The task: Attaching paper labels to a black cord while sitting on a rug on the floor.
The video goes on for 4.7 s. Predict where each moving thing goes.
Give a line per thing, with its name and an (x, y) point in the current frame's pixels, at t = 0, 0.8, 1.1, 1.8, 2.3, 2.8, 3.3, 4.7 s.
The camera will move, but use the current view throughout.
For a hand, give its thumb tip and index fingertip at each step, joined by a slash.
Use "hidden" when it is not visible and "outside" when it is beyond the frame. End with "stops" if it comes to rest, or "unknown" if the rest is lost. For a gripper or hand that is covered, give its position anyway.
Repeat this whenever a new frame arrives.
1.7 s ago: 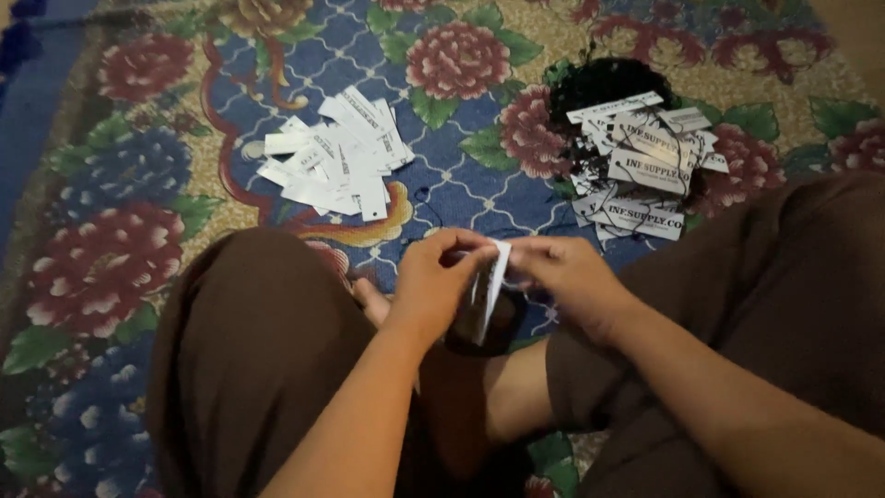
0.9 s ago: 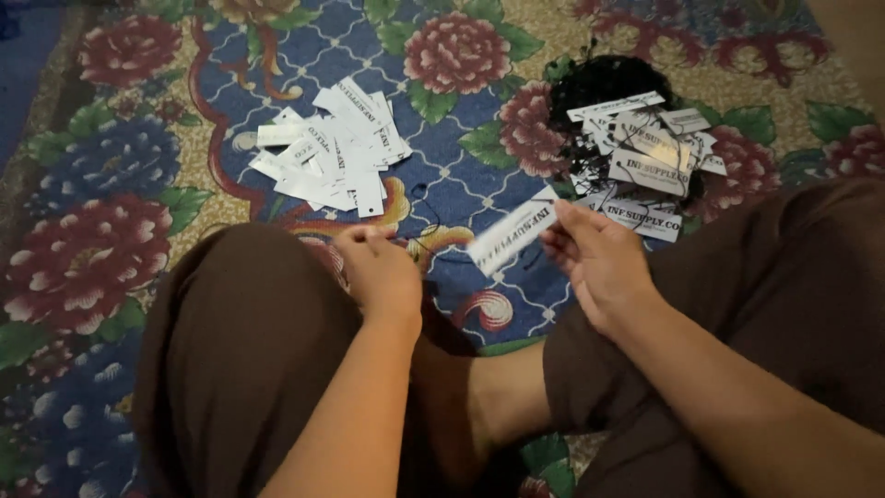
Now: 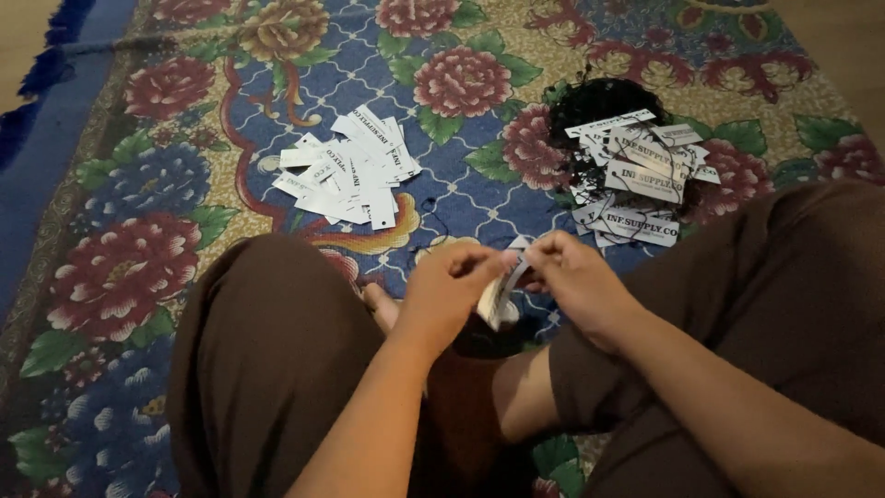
white printed paper label: (503, 281) (477, 246) (485, 289) (480, 241) (521, 225) (599, 152) (653, 166) (658, 166)
white printed paper label: (379, 201) (379, 201) (379, 201) (379, 201) (379, 201) (379, 201) (377, 195) (468, 252)
thin black cord: (516, 250) (468, 263) (489, 264) (465, 247) (508, 228) (596, 153) hidden (652, 163)
left hand: (508, 259)/(503, 262) (448, 236)/(436, 237) (481, 264)/(468, 250) (457, 231)/(443, 228) (480, 234)/(473, 240) (430, 233)/(405, 211) (405, 236)/(391, 227) (474, 255)/(444, 241)
right hand: (529, 249)/(528, 254) (499, 321)/(485, 311) (516, 273)/(512, 255) (503, 262)/(496, 263) (540, 239)/(537, 236) (644, 162)/(637, 168) (657, 161)/(697, 143) (538, 234)/(540, 216)

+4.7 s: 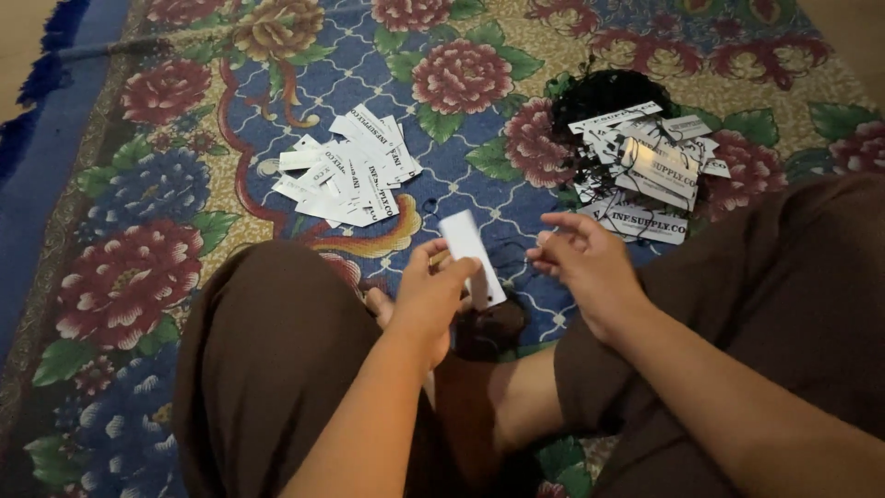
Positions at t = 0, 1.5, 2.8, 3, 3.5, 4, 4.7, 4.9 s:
white printed paper label: (473, 259) (492, 273) (485, 285) (509, 313) (496, 303) (502, 297) (487, 290) (505, 300)
thin black cord: (532, 259) (537, 264) (533, 267) (529, 263) (529, 262) (515, 265) (524, 260) (529, 257)
left hand: (478, 260)/(448, 245) (489, 275)/(492, 268) (474, 255)/(484, 264) (500, 261)/(511, 265) (492, 267)/(501, 271) (498, 259)/(503, 258) (461, 246)/(470, 246) (496, 249)/(505, 246)
right hand: (543, 237)/(544, 218) (550, 273)/(548, 265) (540, 257)/(537, 253) (526, 263)/(533, 245) (528, 259)/(540, 231) (524, 252)/(518, 275) (530, 254)/(521, 251) (532, 249)/(522, 247)

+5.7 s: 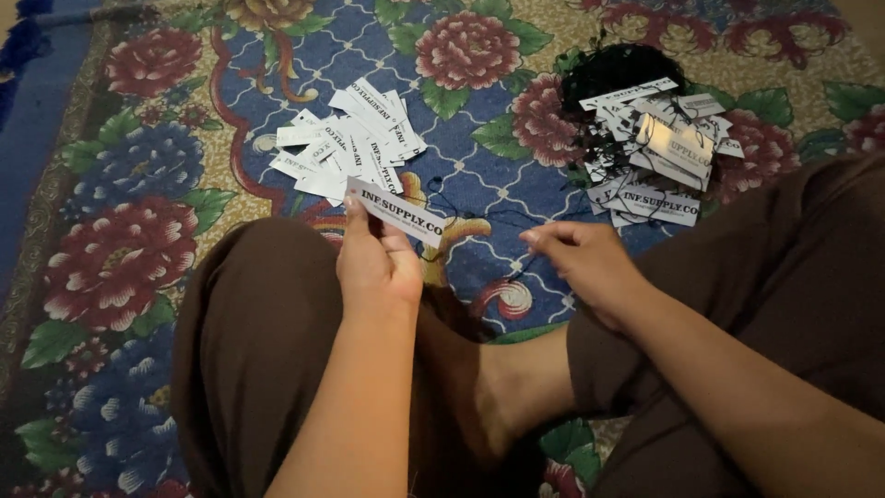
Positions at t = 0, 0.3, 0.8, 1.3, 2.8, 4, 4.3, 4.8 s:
white printed paper label: (396, 212) (440, 260) (501, 270) (522, 278) (500, 287) (534, 235) (547, 229) (521, 292)
thin black cord: (530, 253) (540, 243) (520, 215) (516, 223) (514, 238) (492, 217) (550, 241) (513, 247)
left hand: (345, 197)/(357, 190) (404, 221)/(412, 224) (482, 229)/(481, 230) (497, 232)/(502, 222) (502, 233)/(497, 226) (392, 227)/(400, 228) (519, 269)/(524, 273) (519, 241)/(501, 227)
right hand: (530, 239)/(528, 239) (545, 221)/(545, 206) (545, 220)/(539, 205) (531, 228)/(525, 213) (524, 246)/(511, 244) (574, 206)/(565, 204) (580, 200)/(569, 194) (523, 245)/(519, 237)

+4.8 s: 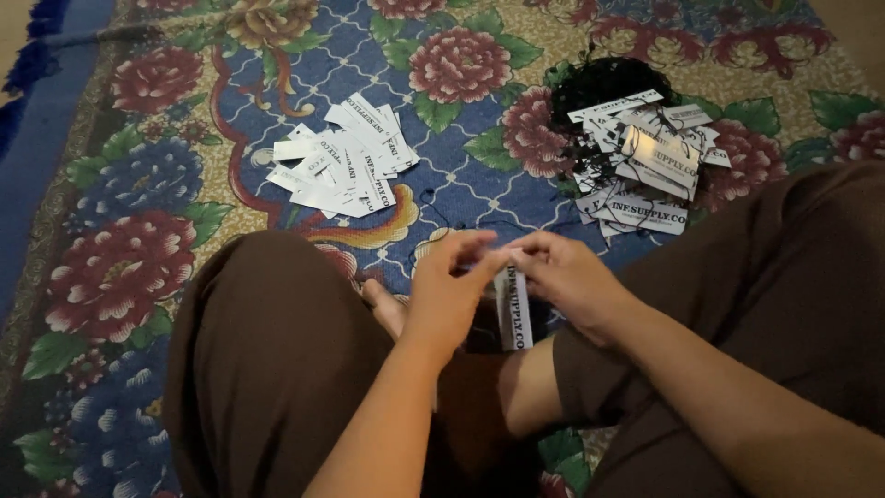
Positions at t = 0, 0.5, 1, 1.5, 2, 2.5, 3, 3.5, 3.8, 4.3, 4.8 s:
white printed paper label: (513, 302) (500, 270) (509, 260) (508, 252) (504, 250) (477, 241) (497, 251) (510, 252) (526, 252) (632, 138) (633, 142)
thin black cord: (505, 257) (484, 260) (494, 262) (494, 255) (494, 250) (480, 243) (502, 252) (517, 253) (531, 253) (637, 138) (637, 143)
left hand: (510, 252)/(493, 238) (473, 246)/(470, 244) (481, 244)/(478, 247) (479, 242)/(480, 249) (476, 248)/(476, 256) (429, 255)/(434, 255) (453, 258)/(456, 257) (463, 251)/(459, 254) (467, 250)/(465, 255) (460, 249)/(465, 247) (476, 285)/(463, 260)
right hand: (515, 255)/(512, 248) (503, 285)/(499, 271) (515, 275)/(525, 261) (531, 257)/(525, 246) (537, 247)/(533, 248) (512, 269)/(508, 252) (524, 248)/(519, 230) (526, 250)/(540, 216) (542, 250)/(556, 218) (676, 134)/(677, 93) (667, 126)/(676, 107)

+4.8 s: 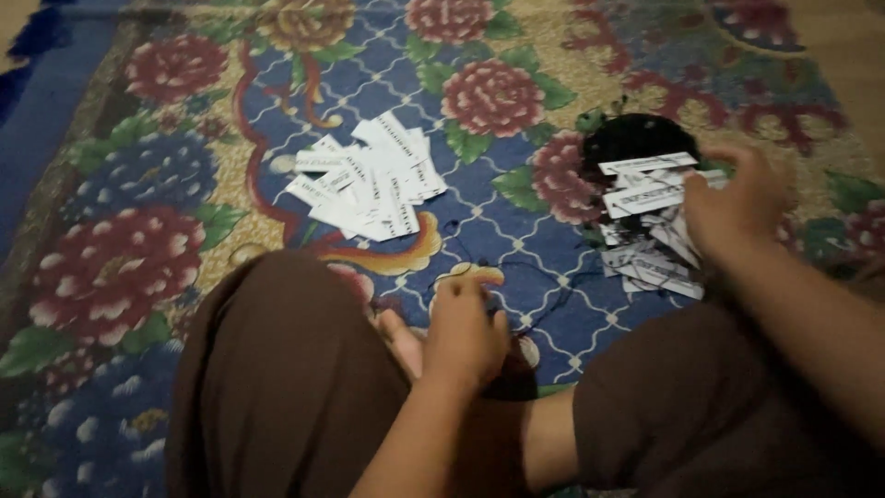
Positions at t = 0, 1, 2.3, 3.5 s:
thin black cord: (523, 274) (543, 260) (530, 271) (512, 293)
left hand: (496, 318)/(483, 290) (554, 264)/(539, 247) (476, 271)/(484, 257) (428, 230)/(385, 189)
right hand: (696, 181)/(706, 163) (553, 290)/(538, 253) (571, 251)/(578, 247) (524, 294)/(521, 296)

